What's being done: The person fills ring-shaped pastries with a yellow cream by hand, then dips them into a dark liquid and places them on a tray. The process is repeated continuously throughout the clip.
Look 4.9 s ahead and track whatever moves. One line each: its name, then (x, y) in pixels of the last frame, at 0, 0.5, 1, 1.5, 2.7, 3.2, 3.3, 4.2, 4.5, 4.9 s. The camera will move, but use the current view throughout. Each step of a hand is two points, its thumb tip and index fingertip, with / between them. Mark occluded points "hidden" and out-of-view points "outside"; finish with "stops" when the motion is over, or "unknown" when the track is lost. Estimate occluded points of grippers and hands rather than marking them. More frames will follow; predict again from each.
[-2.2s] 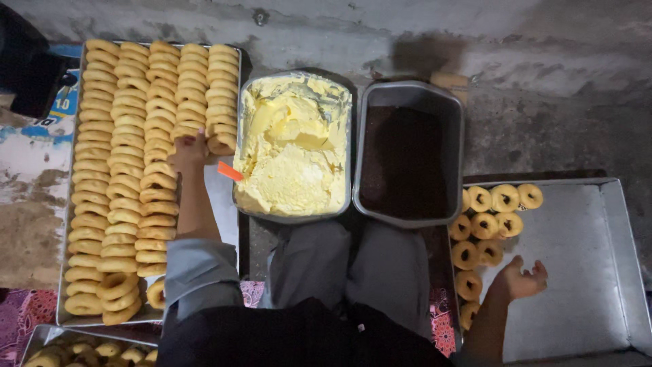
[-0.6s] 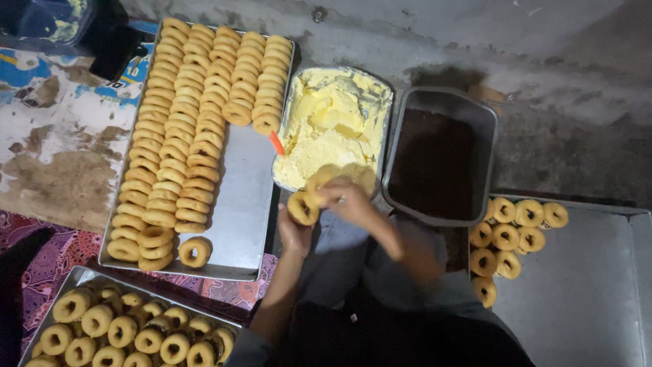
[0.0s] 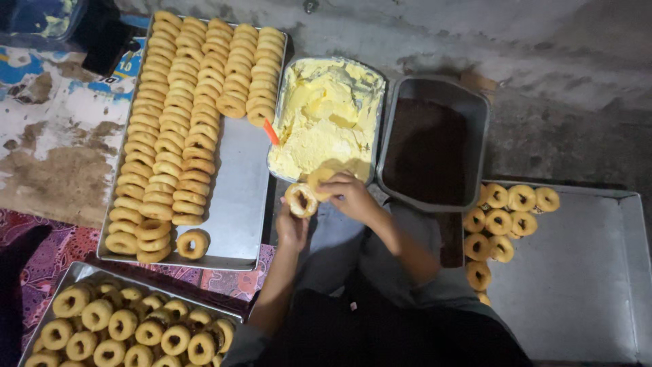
ring-shaped pastry: (324, 182) (318, 176) (415, 173) (441, 174) (528, 252) stops
ring-shaped pastry: (301, 200) (309, 199) (381, 196) (417, 173) hidden hidden hidden hidden hidden hidden
ring-shaped pastry: (193, 244) (193, 244) (193, 244) (193, 244) (193, 244) (203, 221) (200, 218) (309, 208) (326, 166) (329, 161)
ring-shaped pastry: (186, 219) (186, 219) (186, 219) (186, 219) (186, 219) (185, 222) (183, 220) (297, 209) (299, 204) (302, 196)
left hand: (285, 197)/(301, 188) (296, 198)/(306, 188) (371, 192)/(379, 188) (410, 169)/(415, 172) (197, 248)/(179, 259) (212, 216)/(181, 219) (195, 212)/(174, 219) (292, 207)/(294, 208) (279, 200)/(293, 193) (285, 198)/(297, 191)
right hand: (321, 206)/(311, 195) (331, 196)/(320, 184) (411, 184)/(413, 171) (453, 181)/(452, 169) (543, 248)/(557, 264) (521, 240)/(533, 246) (516, 239)/(527, 243) (310, 218)/(315, 205) (319, 180)/(314, 172) (323, 175)/(316, 167)

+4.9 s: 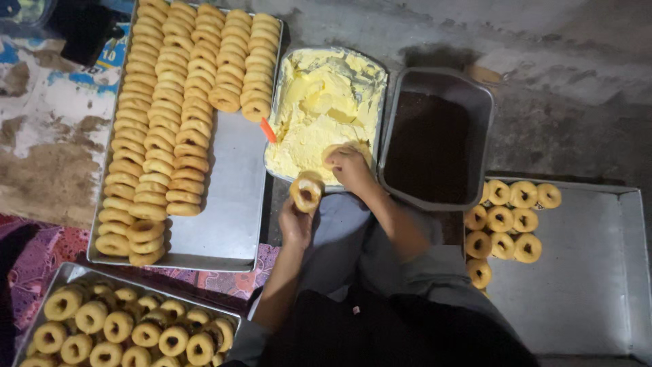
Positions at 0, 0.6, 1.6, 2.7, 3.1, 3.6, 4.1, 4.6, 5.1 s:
ring-shaped pastry: (337, 157) (321, 186) (439, 166) (532, 260) (505, 277) (498, 275) stops
ring-shaped pastry: (307, 192) (313, 200) (423, 174) hidden hidden hidden hidden hidden hidden
ring-shaped pastry: (183, 208) (183, 208) (183, 208) (183, 208) (183, 208) (234, 217) (316, 214) (305, 188) (329, 159)
ring-shaped pastry: (184, 197) (184, 197) (184, 197) (184, 197) (184, 197) (228, 223) (303, 223) (300, 205) (301, 200)
left hand: (289, 194)/(302, 186) (299, 194)/(313, 183) (413, 182)/(413, 176) (354, 184)/(347, 169) (207, 224)/(178, 232) (230, 217)/(209, 218) (289, 212)/(294, 207) (281, 197)/(299, 190) (280, 198)/(298, 187)
right hand: (329, 171)/(323, 163) (336, 196)/(330, 187) (443, 171)/(443, 165) (541, 262)/(538, 258) (499, 274)/(508, 274) (420, 228)/(426, 222) (322, 236)/(322, 214) (317, 198)/(312, 188) (321, 186)/(317, 175)

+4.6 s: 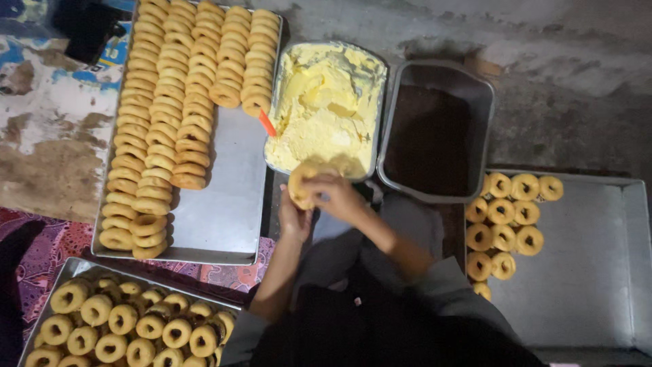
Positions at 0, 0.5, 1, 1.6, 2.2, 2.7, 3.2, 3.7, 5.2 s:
ring-shaped pastry: (306, 179) (330, 150) (340, 178) (448, 166) (463, 162) (542, 275) (527, 269) stops
ring-shaped pastry: (302, 197) (303, 192) (332, 193) (414, 165) (447, 165) hidden hidden hidden hidden
ring-shaped pastry: (188, 181) (188, 181) (188, 181) (188, 181) (188, 181) (188, 181) (185, 189) (338, 192) (315, 165)
ring-shaped pastry: (191, 170) (191, 170) (191, 170) (191, 170) (191, 170) (191, 170) (180, 193) (316, 215) (301, 185)
left hand: (281, 189)/(300, 181) (281, 190)/(299, 178) (320, 187)/(330, 175) (413, 158)/(410, 155) (433, 160)/(431, 154) (238, 200)/(223, 199) (188, 171)/(172, 189) (300, 206)/(299, 203) (279, 186)/(295, 175)
right hand: (318, 189)/(312, 179) (321, 177)/(317, 165) (351, 192)/(352, 177) (466, 165)/(460, 163) (475, 171)/(470, 165) (549, 271)/(546, 269) (541, 250)/(552, 259) (337, 195)/(337, 188) (313, 192)/(306, 178)

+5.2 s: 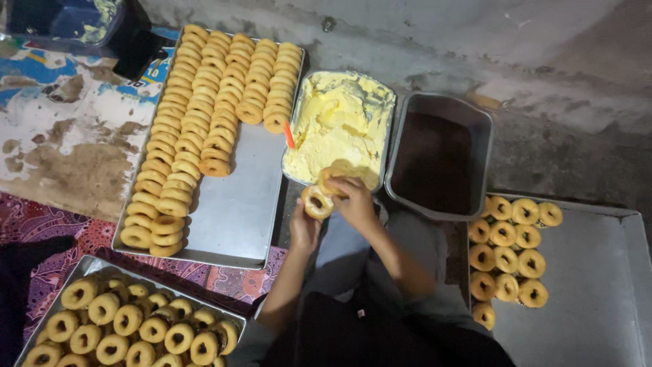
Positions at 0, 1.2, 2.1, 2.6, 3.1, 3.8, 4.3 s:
ring-shaped pastry: (332, 180) (367, 209) (447, 189) (444, 163) (565, 284) (513, 316) (503, 311)
ring-shaped pastry: (317, 202) (345, 208) (422, 150) (438, 174) hidden hidden hidden
ring-shaped pastry: (215, 167) (215, 167) (215, 167) (215, 167) (215, 167) (215, 167) (220, 154)
left hand: (298, 198)/(313, 190) (327, 206)/(341, 196) (416, 156)/(416, 154) (423, 166)/(434, 167) (453, 185)/(439, 160) (240, 195)/(199, 185) (242, 152)/(218, 144)
right hand: (330, 202)/(325, 189) (367, 222)/(363, 209) (458, 193)/(454, 186) (467, 168)/(477, 162) (565, 291)/(560, 283) (522, 300)/(514, 302) (513, 246)/(523, 256)

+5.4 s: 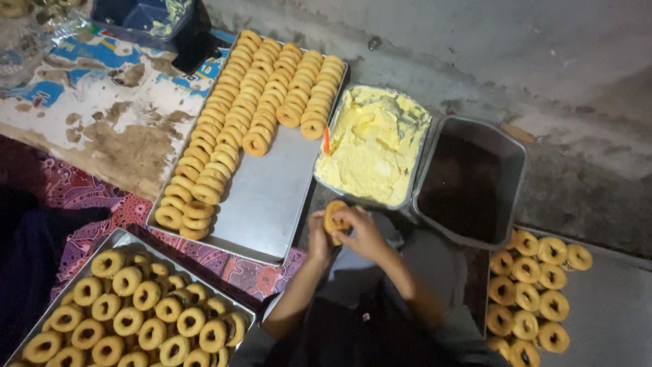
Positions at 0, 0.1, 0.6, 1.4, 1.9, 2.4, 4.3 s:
ring-shaped pastry: (337, 216) (339, 190) (340, 167) (341, 185) (355, 188) (338, 197) (570, 337)
ring-shaped pastry: (335, 233) (327, 220) (318, 199) (336, 198) (348, 202) (333, 208) hidden
left hand: (321, 216)/(326, 214) (313, 209)/(320, 206) (301, 191)/(317, 185) (328, 198)/(335, 189) (341, 204)/(347, 195) (324, 209)/(331, 201) (407, 208)/(408, 195)
right hand: (337, 232)/(338, 214) (336, 204)/(337, 189) (335, 183)/(333, 172) (350, 199)/(347, 186) (360, 204)/(359, 192) (348, 205)/(345, 196) (576, 344)/(575, 337)

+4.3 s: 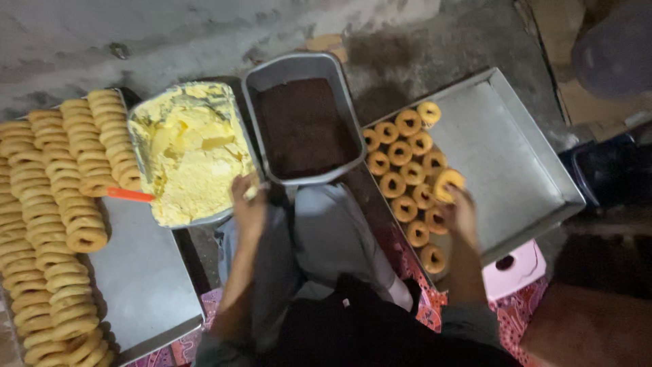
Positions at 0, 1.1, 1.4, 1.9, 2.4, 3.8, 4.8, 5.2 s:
ring-shaped pastry: (448, 186) (450, 253) stops
ring-shaped pastry: (69, 352) (69, 352) (69, 352) (69, 352) (68, 361) (246, 252) (168, 204) (177, 222)
ring-shaped pastry: (76, 366) (76, 366) (76, 366) (76, 366) hidden (207, 294) (165, 251) (160, 246)
left hand: (261, 190)/(253, 178) outside/(218, 358) outside outside (67, 357)/outside (203, 290)/(195, 274) (146, 259)/(157, 242) (149, 258)/(157, 238)
right hand: (452, 190)/(450, 184) (454, 230)/(485, 222) (413, 192)/(429, 185) (358, 188)/(363, 177) (376, 193)/(382, 185) (228, 259)/(231, 242) (161, 225)/(149, 220) (172, 242)/(159, 237)

